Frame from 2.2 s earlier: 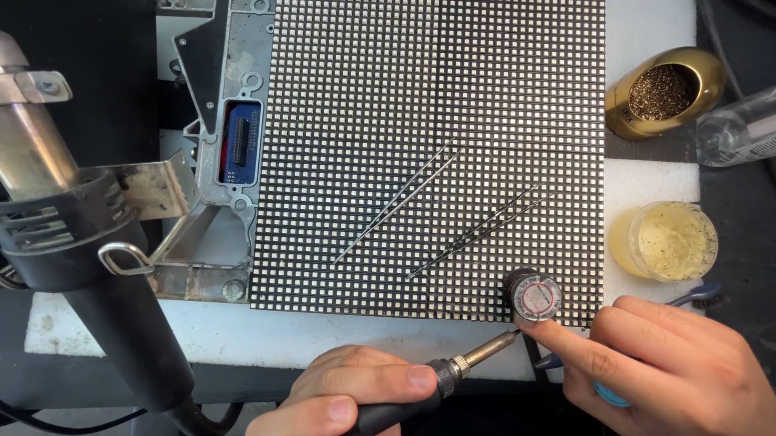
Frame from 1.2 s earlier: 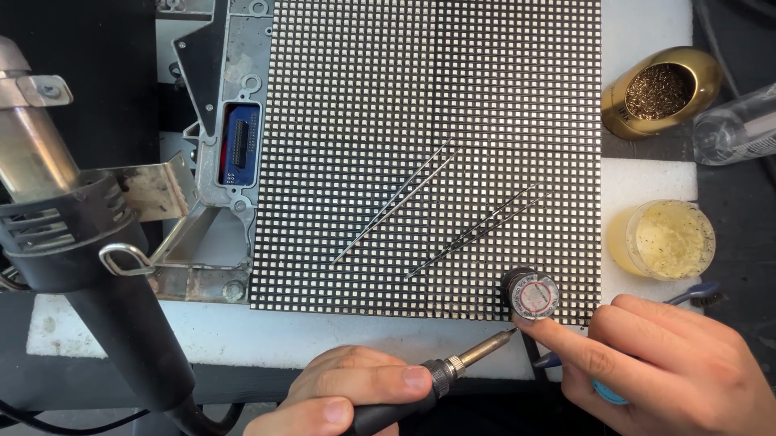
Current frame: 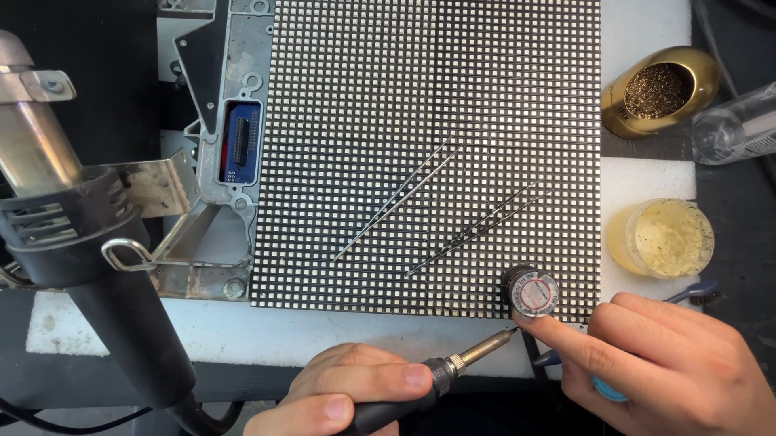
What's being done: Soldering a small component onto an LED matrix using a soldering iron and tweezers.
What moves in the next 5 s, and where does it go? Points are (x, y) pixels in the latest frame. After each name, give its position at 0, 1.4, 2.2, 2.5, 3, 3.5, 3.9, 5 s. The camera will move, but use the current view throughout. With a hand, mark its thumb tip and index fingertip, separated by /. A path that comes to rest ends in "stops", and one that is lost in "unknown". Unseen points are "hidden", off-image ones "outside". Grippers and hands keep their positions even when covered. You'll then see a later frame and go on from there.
soldering iron: (432, 375) (434, 374) (436, 375) (434, 375) (431, 375) (432, 380) (430, 392) (482, 392)
blue solder wire spool: (610, 388) (611, 387) (611, 388) (610, 388) (610, 388) (620, 389) (660, 416) hidden
left hand: (383, 418)/(336, 404) (384, 418)/(335, 401) (387, 421)/(336, 406) (381, 422)/(335, 409) (382, 422)/(332, 408) (393, 416)/(327, 411) (394, 429)/(331, 430) outside/(476, 429)
right hand: (579, 331)/(529, 313) (577, 332)/(531, 312) (578, 333)/(530, 311) (578, 331)/(530, 309) (579, 333)/(532, 308) (572, 339)/(535, 309) (592, 346)/(563, 332) outside

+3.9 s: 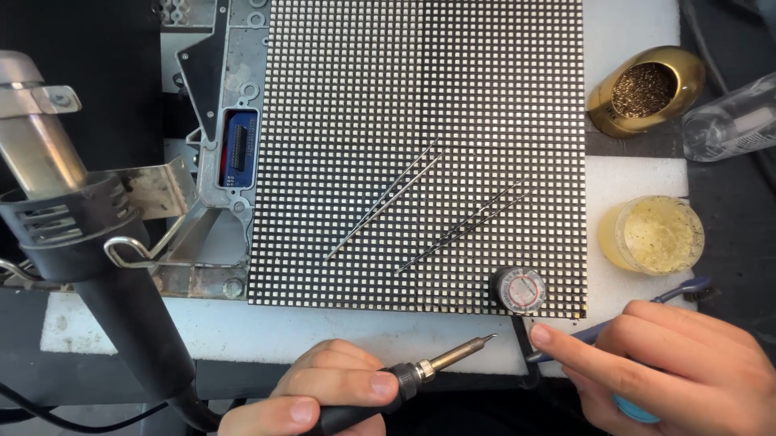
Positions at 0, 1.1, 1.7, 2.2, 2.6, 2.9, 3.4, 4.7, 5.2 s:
soldering iron: (401, 380) (462, 384) outside hidden hidden hidden outside outside outside
brass tip cleaner pot: (645, 92) hidden (704, 104) (549, 185) (521, 161) (532, 148) (529, 57) (535, 45) (535, 45)
blue solder wire spool: (635, 407) hidden (726, 291) stops
small round container with red-ringed label: (519, 291) (519, 291) (519, 291) (519, 291) (519, 291) (519, 291) (519, 291) (519, 291) (504, 282)
left hand: (369, 416)/(303, 412) outside/(455, 420) outside unknown
right hand: (566, 339)/(537, 325) outside (681, 143)/(683, 82) (506, 275)/(542, 101) (492, 235)/(496, 70) (496, 236)/(497, 53) (506, 138)/outside (767, 417)/outside outside/(749, 366)

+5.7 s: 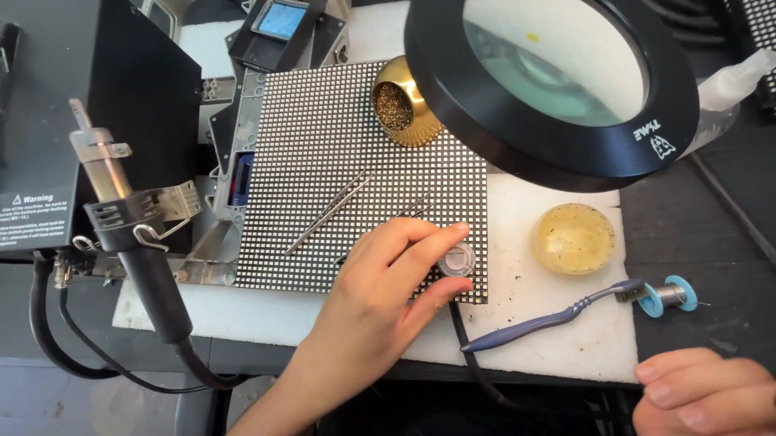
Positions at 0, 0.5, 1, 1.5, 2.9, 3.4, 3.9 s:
soldering iron: (679, 371) (645, 374) (669, 345) (634, 341) (629, 343) (635, 339) (642, 335)
black curved tweezers: (410, 213) (410, 213) (363, 228) (379, 315) (495, 342) (479, 339) (473, 344)
left hand: (463, 282)/(460, 230) (429, 272)/(405, 221) (355, 236)/(356, 228) (376, 296)/(361, 289) (528, 322)/(507, 334) (513, 318)/(497, 332) (513, 328)/(494, 335)
right hand: (660, 418)/(699, 424) (626, 418)/(605, 402) (639, 383)/(642, 381) (620, 391)/(630, 376) (663, 347)/(590, 348) unknown

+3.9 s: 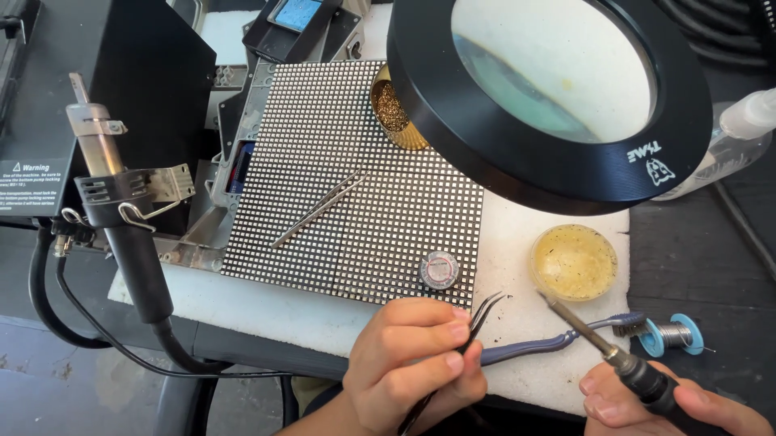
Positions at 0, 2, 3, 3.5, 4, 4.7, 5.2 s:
soldering iron: (635, 374) (623, 372) (619, 370) (619, 369) (618, 367) (616, 367) (624, 408)
black curved tweezers: (449, 361) (398, 323) (398, 315) stops
left hand: (479, 351)/(456, 357) (431, 308)/(413, 305) (432, 301)/(418, 299) (431, 300)/(417, 298) (433, 298)/(416, 298) (431, 298)/(416, 300) (418, 310)/(412, 300)
right hand: (677, 381)/(594, 383) (652, 397)/(570, 387) (650, 399)/(574, 403) (649, 398)/(574, 407) (649, 398)/(574, 405) (648, 398)/(573, 406) outside/(572, 427)

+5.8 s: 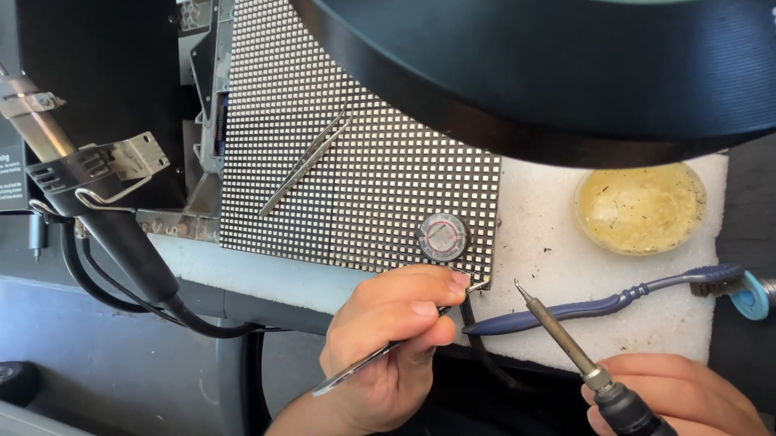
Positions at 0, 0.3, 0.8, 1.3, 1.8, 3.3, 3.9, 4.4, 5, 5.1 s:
soldering iron: (618, 405) (611, 397) (605, 390) (600, 383) (596, 381) (594, 372) stops
black curved tweezers: (400, 339) (420, 333) (451, 324) (472, 331) (452, 321) (440, 309) stops
left hand: (434, 330)/(423, 316) (459, 319)/(448, 296) (494, 306)/(485, 281) (500, 285)/(504, 284) (494, 299)/(489, 279) (474, 301)/(472, 278) stops
right hand: (601, 434)/(590, 417) outside/(594, 420) (625, 430)/(598, 416) (636, 420)/(591, 404) (635, 433)/(610, 411) (639, 409)/(597, 391) (639, 414)/(607, 396) (634, 411)/(600, 394) (645, 414)/(617, 394) (644, 412)/(609, 394)

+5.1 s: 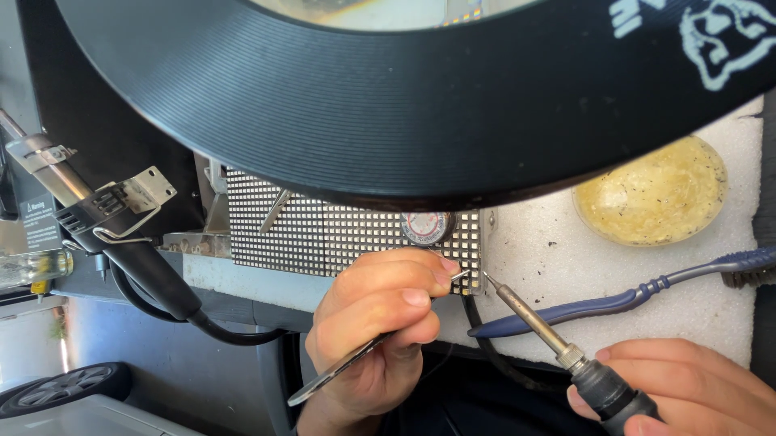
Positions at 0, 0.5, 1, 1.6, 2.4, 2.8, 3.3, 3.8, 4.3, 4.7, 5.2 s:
soldering iron: (597, 381) (590, 381) (596, 381) (600, 376) (601, 373) (604, 378) (596, 380) (593, 380) (598, 381) (595, 380) (619, 388)
black curved tweezers: (382, 337) (384, 337) (384, 335) (382, 333) (390, 335) (390, 336) (388, 336) (389, 337) (389, 339) (390, 338) (391, 350)
left hand: (415, 328)/(417, 302) (416, 327)/(417, 302) (417, 330)/(420, 302) (416, 325)/(417, 299) (426, 330)/(421, 301) (423, 330)/(418, 301) (421, 331)/(416, 301) (422, 331)/(416, 302) (421, 332)/(417, 303) (424, 332)/(419, 303) (425, 340)/(418, 315)
right hand: (645, 430)/(607, 407) (636, 429)/(595, 412) (643, 431)/(602, 409) (649, 420)/(601, 400) (656, 421)/(612, 405) (646, 433)/(612, 415) outside/(615, 419) outside/(608, 415) outside/(609, 408) (634, 435)/(610, 415) outside/(602, 417)

